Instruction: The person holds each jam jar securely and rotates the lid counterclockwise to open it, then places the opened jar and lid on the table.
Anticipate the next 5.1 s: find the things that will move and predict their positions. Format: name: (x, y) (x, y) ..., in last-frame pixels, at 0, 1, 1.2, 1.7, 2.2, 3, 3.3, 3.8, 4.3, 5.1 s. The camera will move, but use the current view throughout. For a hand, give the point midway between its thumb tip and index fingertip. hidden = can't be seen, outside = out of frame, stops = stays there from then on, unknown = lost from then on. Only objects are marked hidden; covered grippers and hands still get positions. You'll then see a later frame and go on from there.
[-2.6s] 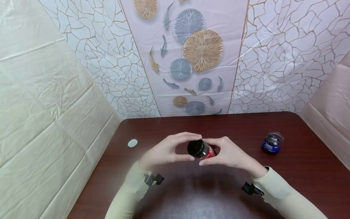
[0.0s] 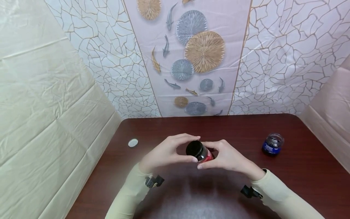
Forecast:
glass jam jar with red label: (204, 155) (203, 153) (203, 153) (203, 152) (205, 149) (212, 144) (216, 142) (225, 140) (233, 140) (244, 142)
black jar lid with white inside: (195, 149) (192, 144) (192, 143) (189, 139) (186, 136) (184, 134) stops
left hand: (201, 149) (200, 144) (199, 143) (197, 139) (194, 135) (191, 134) stops
right hand: (199, 156) (199, 154) (199, 154) (200, 153) (203, 152) (211, 144) (215, 142) (224, 140) (232, 140) (243, 142)

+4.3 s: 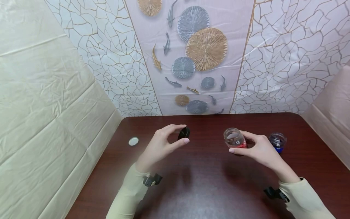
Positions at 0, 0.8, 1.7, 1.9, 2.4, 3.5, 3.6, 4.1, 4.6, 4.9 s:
glass jam jar with red label: (235, 140) (246, 142) (252, 145) (252, 147) (254, 150) (257, 155) (257, 155) (259, 156) (262, 157) (264, 157)
right hand: (234, 140) (245, 142) (251, 145) (251, 147) (253, 150) (256, 154) (256, 155) (259, 156) (261, 157) (263, 156)

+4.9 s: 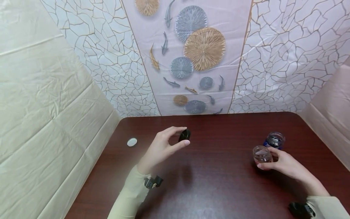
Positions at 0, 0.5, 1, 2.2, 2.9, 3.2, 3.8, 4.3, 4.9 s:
glass jam jar with red label: (262, 157) (269, 159) (271, 161) (275, 161) stops
black jar lid with white inside: (184, 136) (183, 135) (184, 135) (183, 135) (183, 135) (183, 135) (183, 135) (179, 133) (170, 131)
left hand: (191, 136) (190, 135) (191, 135) (190, 135) (190, 135) (190, 135) (190, 135) (185, 133) (176, 129)
right hand: (262, 156) (269, 157) (272, 158) stops

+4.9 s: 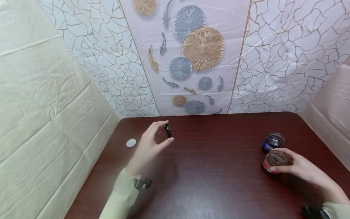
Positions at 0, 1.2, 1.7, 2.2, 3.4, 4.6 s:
black jar lid with white inside: (168, 131) (157, 129) (153, 128) (146, 129) (123, 138) (119, 147)
left hand: (175, 130) (162, 128) (159, 127) (152, 127) (130, 136) (126, 145)

